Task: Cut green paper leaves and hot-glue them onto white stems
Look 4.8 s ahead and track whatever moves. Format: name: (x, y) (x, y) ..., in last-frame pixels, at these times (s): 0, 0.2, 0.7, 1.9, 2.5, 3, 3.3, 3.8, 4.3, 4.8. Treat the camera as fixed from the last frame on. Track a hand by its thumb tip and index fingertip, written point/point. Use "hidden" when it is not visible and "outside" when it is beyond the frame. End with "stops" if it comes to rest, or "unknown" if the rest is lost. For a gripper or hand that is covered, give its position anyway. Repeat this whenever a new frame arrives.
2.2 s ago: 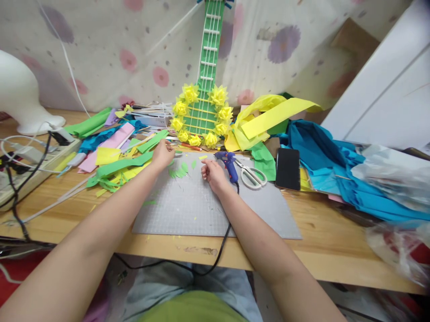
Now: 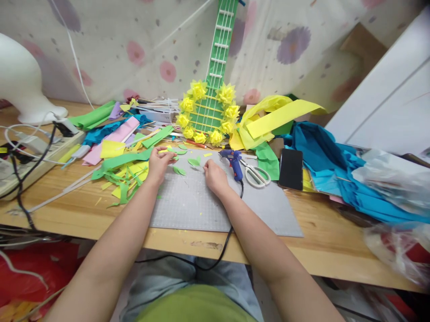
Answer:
bunch of green paper leaves on white stems: (171, 157) (175, 158) (185, 159) (186, 160) stops
left hand: (175, 153)/(166, 149) (183, 159)/(173, 148) (190, 164)/(182, 145) (194, 164)/(188, 158) (197, 168)/(193, 160) (195, 166)/(187, 158) (196, 164)/(189, 159) (195, 165)/(189, 159) (196, 167)/(193, 167) (197, 168)/(192, 166)
right hand: (205, 168)/(204, 168) (207, 166)/(205, 166) (201, 165)/(200, 161) (201, 164)/(202, 164) (201, 163)/(204, 164) (199, 165)/(203, 165) (198, 166)/(201, 168) (197, 167)/(200, 169) stops

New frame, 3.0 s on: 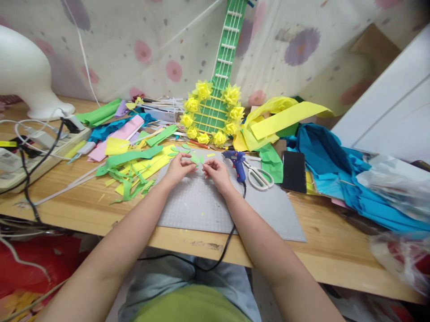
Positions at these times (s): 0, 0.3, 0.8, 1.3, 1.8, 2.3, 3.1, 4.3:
bunch of green paper leaves on white stems: (190, 160) (191, 160) (191, 162) (191, 162) (190, 162) (191, 161) (176, 154) (175, 153)
left hand: (198, 166)/(190, 157) (199, 164)/(192, 158) (198, 165)/(192, 159) (199, 167)/(196, 166) (200, 167)/(195, 165) (200, 166)/(191, 162) (185, 157)/(172, 154) (183, 157)/(170, 154)
right hand: (203, 164)/(206, 165) (202, 165)/(204, 168) (200, 167)/(203, 169) (199, 168)/(201, 169) (199, 168)/(201, 168) (198, 169)/(200, 166) (232, 178)/(243, 186) (203, 168)/(201, 165)

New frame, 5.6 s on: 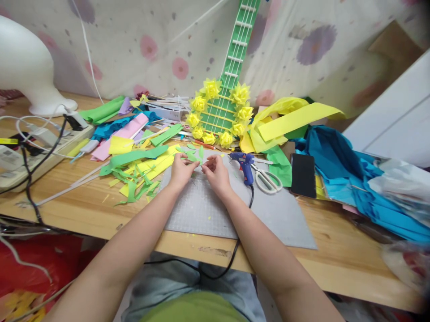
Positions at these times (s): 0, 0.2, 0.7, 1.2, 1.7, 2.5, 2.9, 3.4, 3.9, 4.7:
blue hot glue gun: (245, 163) (245, 163) (245, 163) (245, 163) (245, 163) (241, 152) (233, 154) (233, 153) (234, 154) (229, 155)
bunch of green paper leaves on white stems: (192, 157) (193, 157) (194, 157) (191, 157) (186, 154) (192, 156) (203, 159) (204, 160) (205, 161) (202, 163)
green paper leaf on a white stem: (202, 154) (200, 156) (199, 156) (196, 154) (191, 150) (197, 152) (209, 156) (209, 156) hidden hidden
left hand: (200, 162)/(187, 157) (201, 161)/(188, 157) (202, 163)/(188, 157) (199, 161)/(186, 158) (193, 158)/(181, 156) (201, 161)/(187, 158) (212, 163)/(197, 160) (213, 164)/(198, 161) (216, 164)/(205, 161) (215, 164)/(209, 167)
right hand: (203, 167)/(207, 161) (203, 167)/(207, 163) (204, 167)/(206, 164) (203, 167)/(209, 162) (241, 185)/(250, 189) (227, 161)/(231, 158) (215, 166)/(224, 157) (214, 166)/(225, 159) (216, 168)/(226, 159) (214, 170)/(222, 160)

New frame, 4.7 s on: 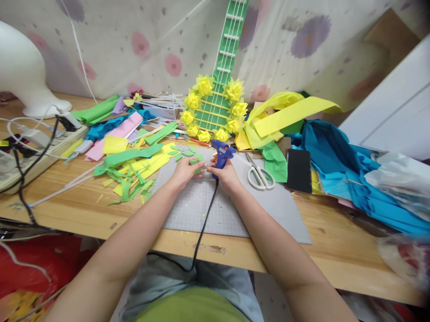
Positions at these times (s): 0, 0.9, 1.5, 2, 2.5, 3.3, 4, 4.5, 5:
blue hot glue gun: (222, 152) (221, 162) (221, 161) (222, 161) (222, 161) (223, 161) (222, 162) (248, 152) (239, 156)
bunch of green paper leaves on white stems: (196, 161) (188, 155) stops
left hand: (209, 162)/(203, 165) (195, 155)/(192, 157) stops
right hand: (208, 168)/(216, 157) (213, 167)/(218, 175) (213, 168)/(219, 175) (214, 167)/(219, 175) (215, 167)/(221, 175) (215, 167)/(222, 177) (214, 169)/(220, 178) (239, 153)/(239, 162) (234, 156)/(245, 154)

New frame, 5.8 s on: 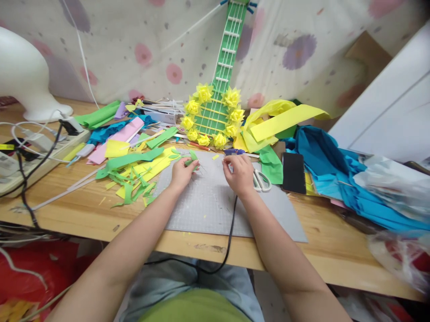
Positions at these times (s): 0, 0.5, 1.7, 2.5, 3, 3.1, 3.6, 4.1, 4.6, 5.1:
blue hot glue gun: (234, 153) (232, 157) (241, 159) stops
left hand: (200, 160)/(197, 163) (200, 160)/(196, 163) (207, 165)/(201, 168) (207, 166)/(203, 169) (208, 166)/(204, 169) (208, 165)/(204, 169) stops
right hand: (225, 162)/(223, 164) (229, 167)/(238, 164) (209, 170)/(211, 168) (209, 171)/(211, 171) (209, 171)/(212, 171) (209, 172)/(212, 172) (208, 173)/(212, 169) (206, 174)/(212, 168) (208, 169)/(210, 170) (209, 167)/(211, 169)

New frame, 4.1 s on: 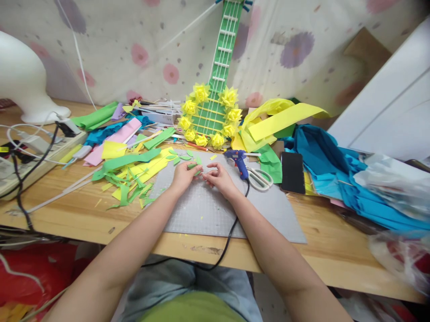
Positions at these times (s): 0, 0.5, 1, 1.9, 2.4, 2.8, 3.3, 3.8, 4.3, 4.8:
right hand: (203, 175)/(209, 168) (205, 170)/(207, 170) stops

